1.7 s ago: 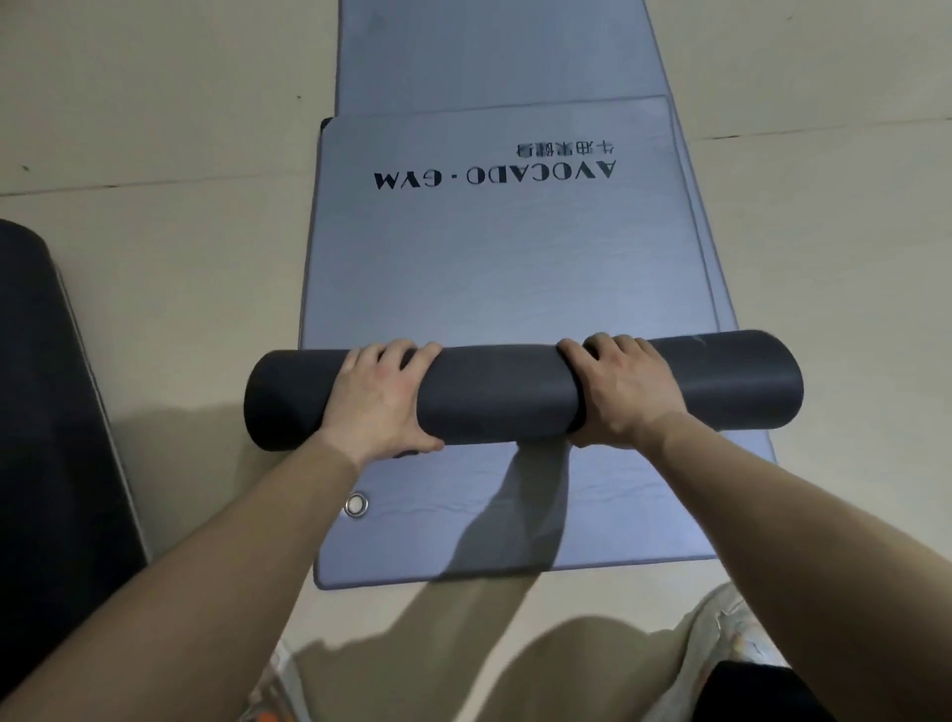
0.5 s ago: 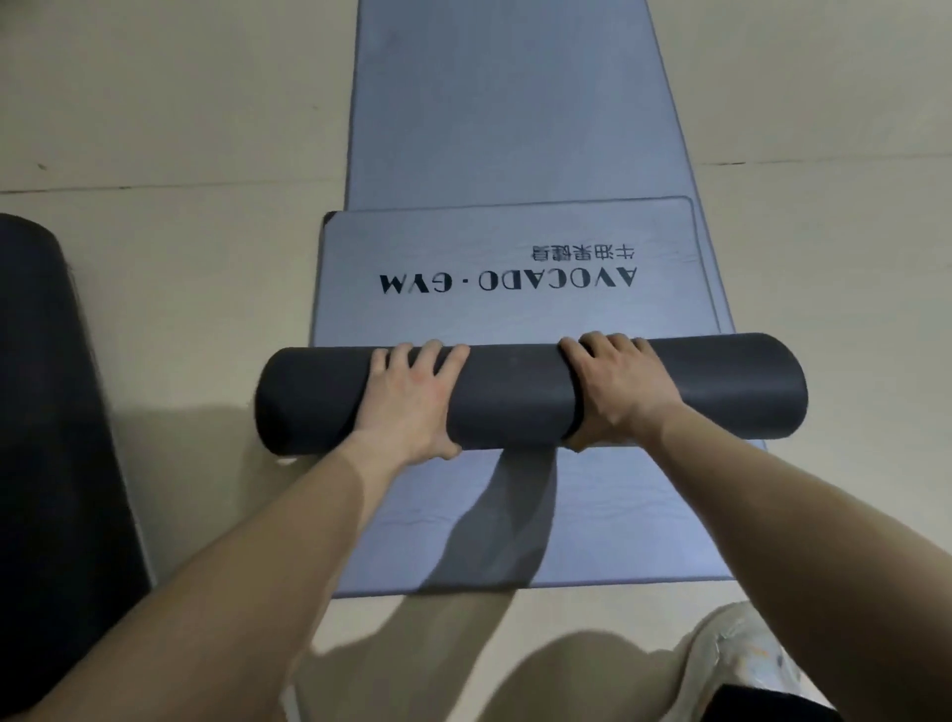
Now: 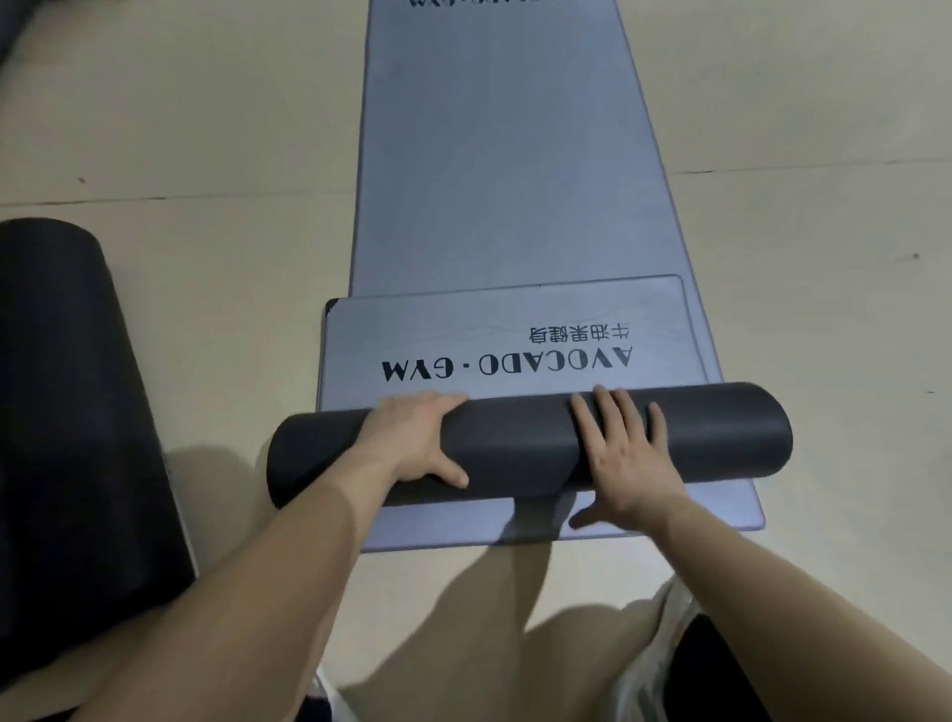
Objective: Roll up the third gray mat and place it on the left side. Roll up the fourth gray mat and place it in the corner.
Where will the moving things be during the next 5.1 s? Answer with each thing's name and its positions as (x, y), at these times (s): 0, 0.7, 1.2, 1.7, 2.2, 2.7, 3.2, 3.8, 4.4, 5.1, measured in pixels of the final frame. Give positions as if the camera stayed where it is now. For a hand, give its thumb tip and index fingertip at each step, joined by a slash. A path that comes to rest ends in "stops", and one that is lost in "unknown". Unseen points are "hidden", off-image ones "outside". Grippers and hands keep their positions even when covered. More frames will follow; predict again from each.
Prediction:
gray exercise mat with black underside: (527, 429) (519, 353) (437, 454) (225, 390) (189, 367) stops
gray exercise mat with black underside: (509, 171) (509, 171) (509, 171) (509, 171) (509, 171) (509, 171) (545, 284) (521, 287) (519, 299) (523, 300)
left hand: (471, 470)/(458, 390) (463, 401)/(465, 301) (391, 430)/(355, 416) (164, 407)/(146, 394) (177, 431)/(169, 412) (491, 554)/(487, 481) (465, 524)/(473, 500) (479, 474)/(466, 411) (471, 418)/(440, 422) (469, 418)/(456, 343)
right hand: (564, 526)/(581, 394) (582, 392)/(567, 303) (428, 509)/(471, 448) (169, 431)/(240, 365) (261, 433)/(286, 404) (594, 547)/(583, 487) (604, 493)/(597, 482) (580, 456)/(593, 401) (564, 420)/(603, 422) (577, 407)/(565, 346)

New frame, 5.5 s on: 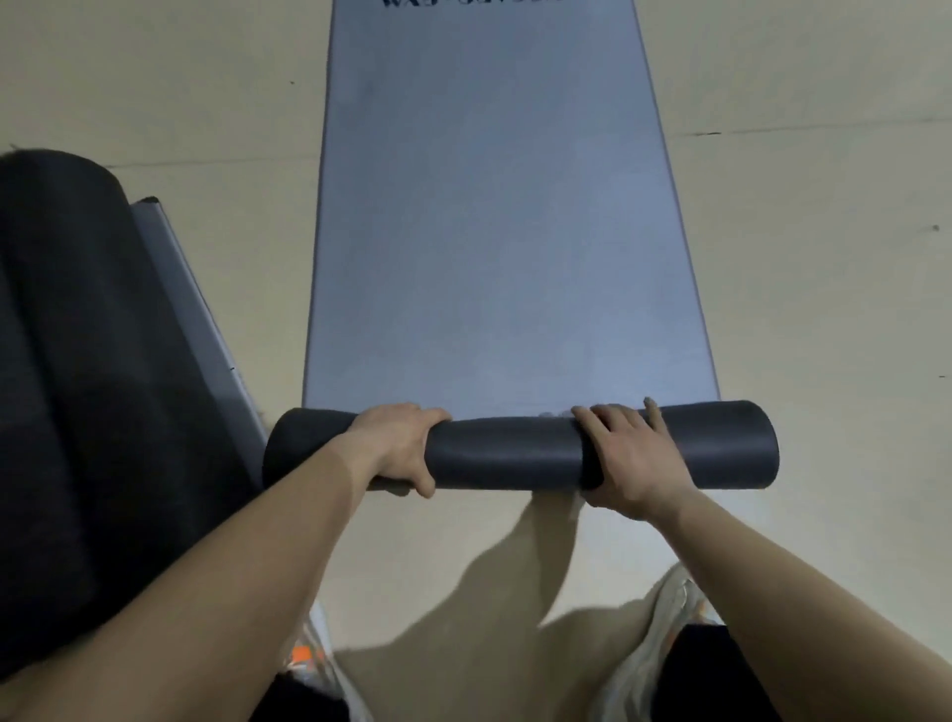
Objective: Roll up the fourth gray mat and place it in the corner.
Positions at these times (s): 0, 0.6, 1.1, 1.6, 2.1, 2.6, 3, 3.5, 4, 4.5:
gray exercise mat with black underside: (513, 357) (515, 322) (521, 352) (524, 365) (527, 321) (526, 410) (524, 385) (526, 359) (526, 405) (534, 365)
left hand: (426, 494)/(450, 430) (463, 385)/(435, 308) (451, 443)/(442, 364) (451, 387)/(426, 346) (468, 389)/(446, 292) (462, 507)/(459, 418) (480, 493)/(453, 373) (474, 422)/(465, 333) (479, 442)/(459, 371) (477, 422)/(461, 315)
right hand: (586, 495)/(577, 417) (555, 426)/(575, 333) (568, 438)/(580, 373) (560, 453)/(569, 352) (578, 386)/(578, 297) (576, 520)/(584, 403) (556, 463)/(571, 351) (572, 421)/(582, 346) (557, 524)/(581, 387) (586, 432)/(591, 330)

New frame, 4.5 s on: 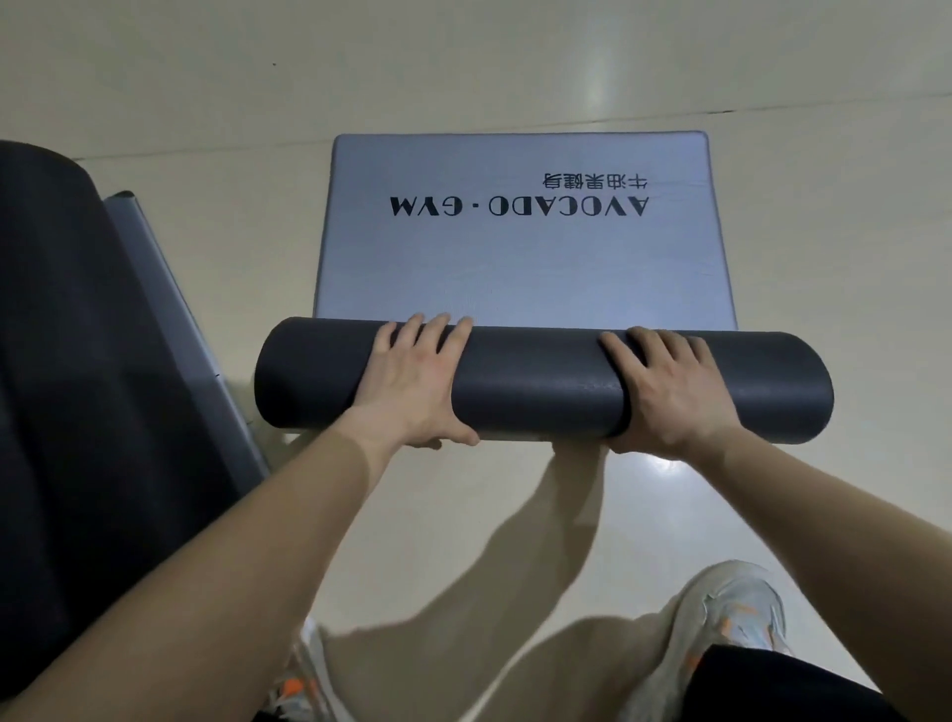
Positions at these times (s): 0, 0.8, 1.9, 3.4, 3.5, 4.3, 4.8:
gray exercise mat with black underside: (538, 365) (538, 403) (540, 426) (521, 364) (521, 362) (510, 347) (542, 348)
left hand: (481, 435)/(462, 318) (501, 477)/(447, 360) (477, 446)/(447, 353) (340, 332)/(254, 327) (339, 326)/(258, 324) (423, 326)/(423, 269) (505, 358)/(431, 372)
right hand: (599, 443)/(604, 333) (551, 455)/(582, 313) (573, 505)/(595, 358) (729, 388)/(784, 385) (714, 380)/(809, 375) (622, 352)/(653, 415) (552, 343)/(609, 325)

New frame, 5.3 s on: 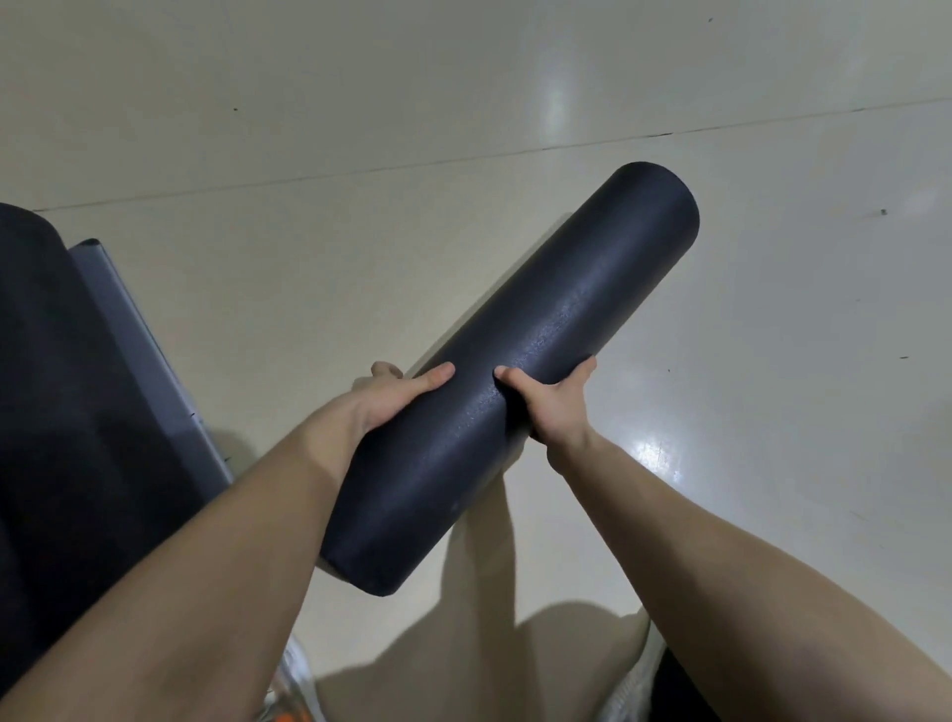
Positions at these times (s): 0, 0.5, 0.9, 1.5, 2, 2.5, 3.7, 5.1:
gray exercise mat with black underside: (513, 372) (556, 383) (483, 242) hidden hidden hidden hidden hidden
left hand: (457, 365)/(409, 384) (552, 412)/(531, 433) (493, 302)/(471, 319) outside/(792, 222) unknown
right hand: (494, 369)/(559, 351) (548, 401)/(578, 383) (486, 288)/(514, 282) outside unknown

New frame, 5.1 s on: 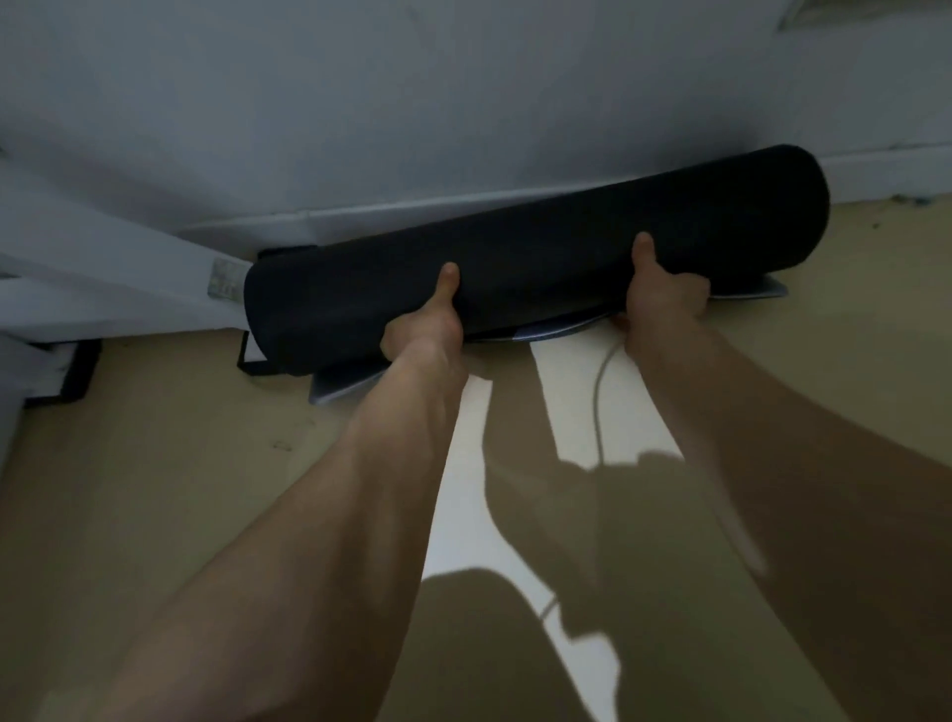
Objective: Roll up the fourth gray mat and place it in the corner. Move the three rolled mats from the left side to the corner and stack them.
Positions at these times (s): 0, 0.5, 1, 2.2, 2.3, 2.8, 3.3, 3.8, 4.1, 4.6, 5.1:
gray exercise mat with black underside: (538, 265) (535, 237) stops
left hand: (452, 253)/(425, 310) (444, 289)/(426, 309) (462, 515)/(411, 467) unknown
right hand: (637, 231)/(681, 281) (602, 236)/(634, 266) (791, 453)/(782, 490) unknown

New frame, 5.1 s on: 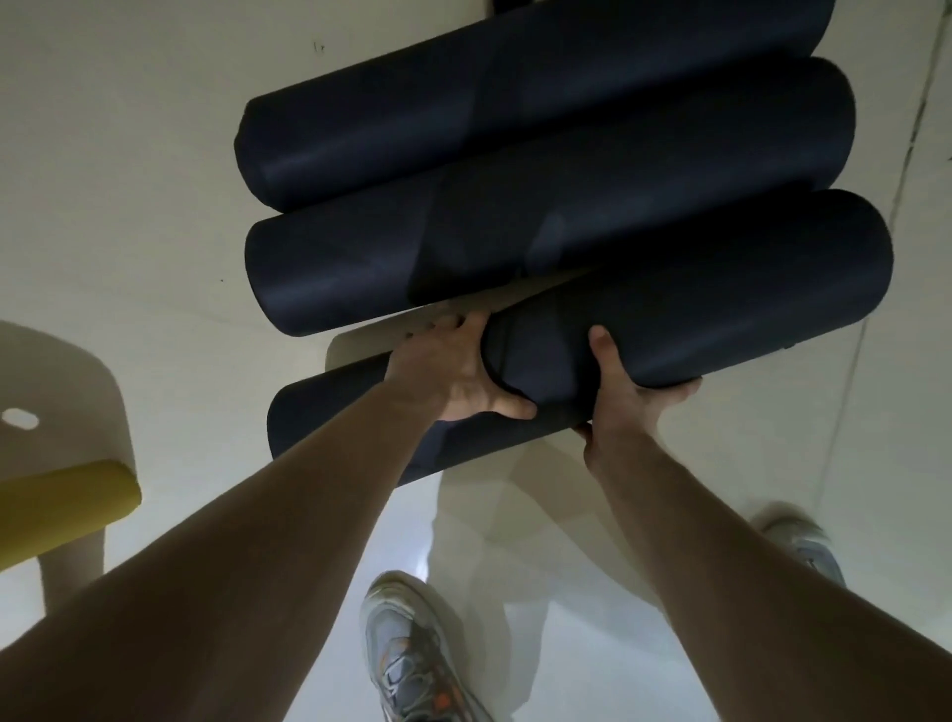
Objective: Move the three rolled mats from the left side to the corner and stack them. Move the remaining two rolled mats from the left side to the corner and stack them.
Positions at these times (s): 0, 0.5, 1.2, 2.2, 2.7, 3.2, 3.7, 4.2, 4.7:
gray exercise mat with black underside: (573, 342) (336, 556) outside outside outside outside stops
left hand: (537, 417)/(489, 313) outside/(117, 673) unknown
right hand: (586, 328)/(687, 375) (178, 630)/(427, 482) unknown

